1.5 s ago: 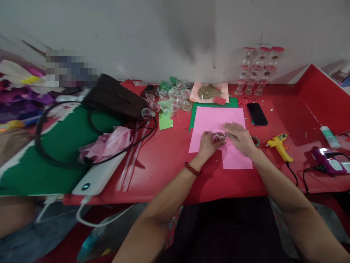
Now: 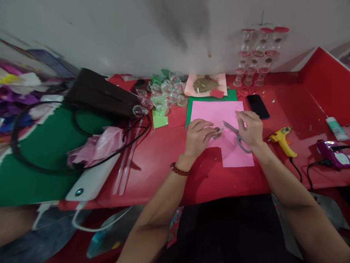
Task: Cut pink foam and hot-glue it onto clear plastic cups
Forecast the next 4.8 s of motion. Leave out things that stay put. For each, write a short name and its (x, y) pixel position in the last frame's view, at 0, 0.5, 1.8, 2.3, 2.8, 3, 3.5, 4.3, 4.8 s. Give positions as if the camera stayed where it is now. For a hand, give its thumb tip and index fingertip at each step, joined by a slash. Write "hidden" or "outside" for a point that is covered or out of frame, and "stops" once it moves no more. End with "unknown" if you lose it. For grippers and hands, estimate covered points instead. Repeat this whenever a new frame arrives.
clear plastic cup hourglass: (217, 133) (217, 131) (219, 129) (218, 130) (219, 130) (219, 130) (221, 133) (224, 135) (218, 130)
left hand: (217, 131)/(217, 134) (225, 138)/(217, 120) (226, 133)/(224, 124) (225, 133)/(223, 124) (226, 133)/(223, 124) (229, 135)/(226, 127) (230, 138)/(227, 128) (232, 141)/(229, 130) (228, 135)/(221, 125)
right hand: (238, 118)/(231, 113) (224, 130)/(220, 127) (221, 132)/(219, 138) (220, 129)/(220, 136) (219, 127)/(219, 134) (218, 130)/(219, 136) (223, 134)/(223, 142) (229, 120)/(230, 127) (222, 134)/(219, 135)

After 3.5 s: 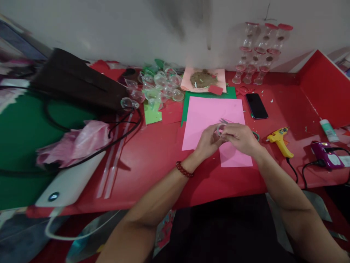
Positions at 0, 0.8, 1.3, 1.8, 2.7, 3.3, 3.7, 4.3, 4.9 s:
clear plastic cup hourglass: (220, 131) (223, 134) (218, 129) (218, 129) (218, 128) (218, 128) (217, 127) (225, 143) (221, 141)
left hand: (230, 138)/(227, 127) (231, 140)/(229, 129) (228, 134)/(221, 124) (226, 135)/(220, 124) (226, 135)/(221, 124) (225, 135)/(220, 124) (223, 133)/(220, 121) (230, 151)/(229, 145) (227, 150)/(226, 142)
right hand: (223, 134)/(223, 141) (229, 119)/(230, 126) (221, 133)/(219, 134) (230, 122)/(227, 124) (224, 130)/(221, 134) (227, 123)/(227, 127) (231, 122)/(228, 125) (222, 139)/(219, 142) (220, 132)/(219, 138)

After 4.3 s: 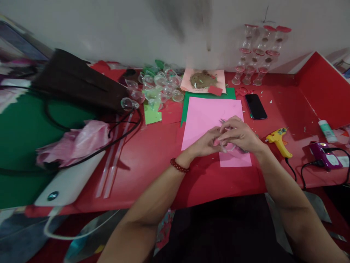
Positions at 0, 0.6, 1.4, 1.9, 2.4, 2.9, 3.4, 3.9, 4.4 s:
left hand: (229, 151)/(227, 146) (226, 150)/(225, 142) (225, 149)/(228, 141) (227, 149)/(226, 139) (228, 151)/(231, 139) (229, 151)/(227, 142) (229, 150)/(228, 141) (230, 151)/(228, 144) (232, 150)/(232, 140)
right hand: (220, 139)/(218, 142) (219, 132)/(218, 138) (220, 138)/(218, 138) (220, 132)/(219, 138) (229, 122)/(228, 126) (223, 133)/(224, 137) (225, 130)/(224, 136) (223, 131)/(225, 136) (229, 123)/(229, 127)

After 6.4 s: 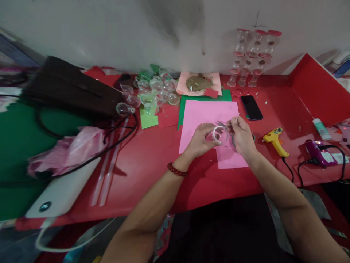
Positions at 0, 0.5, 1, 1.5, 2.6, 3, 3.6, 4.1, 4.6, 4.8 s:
clear plastic cup hourglass: (218, 134) (210, 129) (213, 131) (214, 131) (213, 132) (214, 134) (216, 136) (216, 138) stops
left hand: (225, 142)/(223, 134) (217, 134)/(214, 124) (221, 135)/(215, 126) (220, 137)/(218, 128) (220, 138)/(220, 128) (222, 141)/(222, 132) (221, 143)/(222, 133) (223, 147)/(225, 137) stops
right hand: (231, 118)/(232, 124) (226, 123)/(228, 121) (218, 128)/(220, 134) (225, 130)/(223, 133) (227, 128)/(222, 131) (228, 123)/(226, 127) (225, 122)/(224, 125) (225, 130)/(223, 132) (221, 129)/(226, 135) (224, 127)/(227, 135)

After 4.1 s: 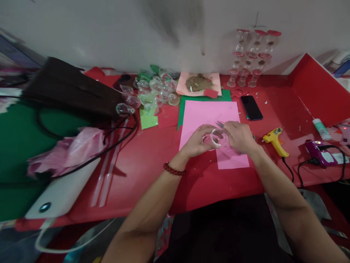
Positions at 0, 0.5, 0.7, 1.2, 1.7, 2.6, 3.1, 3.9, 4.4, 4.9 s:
clear plastic cup hourglass: (216, 138) (217, 138) (218, 138) (210, 129) (202, 126) (207, 130) (209, 132) stops
yellow hot glue gun: (275, 140) (275, 140) (275, 140) (275, 140) (275, 140) (273, 138) (277, 136) (197, 126) (194, 122) (190, 122)
left hand: (223, 147)/(225, 137) (223, 146)/(223, 137) (223, 146)/(223, 137) (217, 134)/(214, 125) (212, 129)/(206, 119) (215, 134)/(210, 123) (207, 134)/(203, 116) (165, 109)/(178, 120) (167, 111)/(177, 119) (169, 112)/(177, 119)
right hand: (225, 130)/(223, 132) (221, 130)/(226, 135) (223, 128)/(226, 135) (221, 128)/(223, 133) (224, 128)/(223, 127) (266, 137)/(274, 129) (277, 140)/(279, 135) (213, 129)/(227, 134) (212, 125)/(227, 133) (209, 125)/(226, 133)

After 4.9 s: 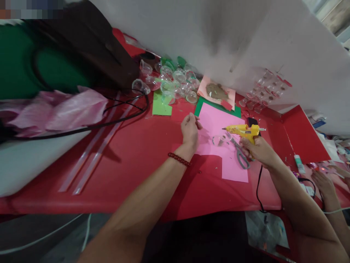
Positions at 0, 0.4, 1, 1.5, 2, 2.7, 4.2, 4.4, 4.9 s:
clear plastic cup hourglass: (219, 140) (220, 138) (214, 131) (216, 134) stops
yellow hot glue gun: (246, 132) (253, 132) (269, 137) (270, 141) (259, 144) (263, 144) (265, 144) stops
left hand: (192, 111)/(198, 119) (218, 144)/(220, 132) (219, 137)/(218, 131) (216, 137)/(216, 131) stops
right hand: (239, 137)/(244, 148) (247, 134)/(244, 144) (255, 140)/(243, 142) (250, 144)/(240, 149) (239, 148)/(236, 153) (238, 148)/(239, 154) (239, 146)/(238, 151) stops

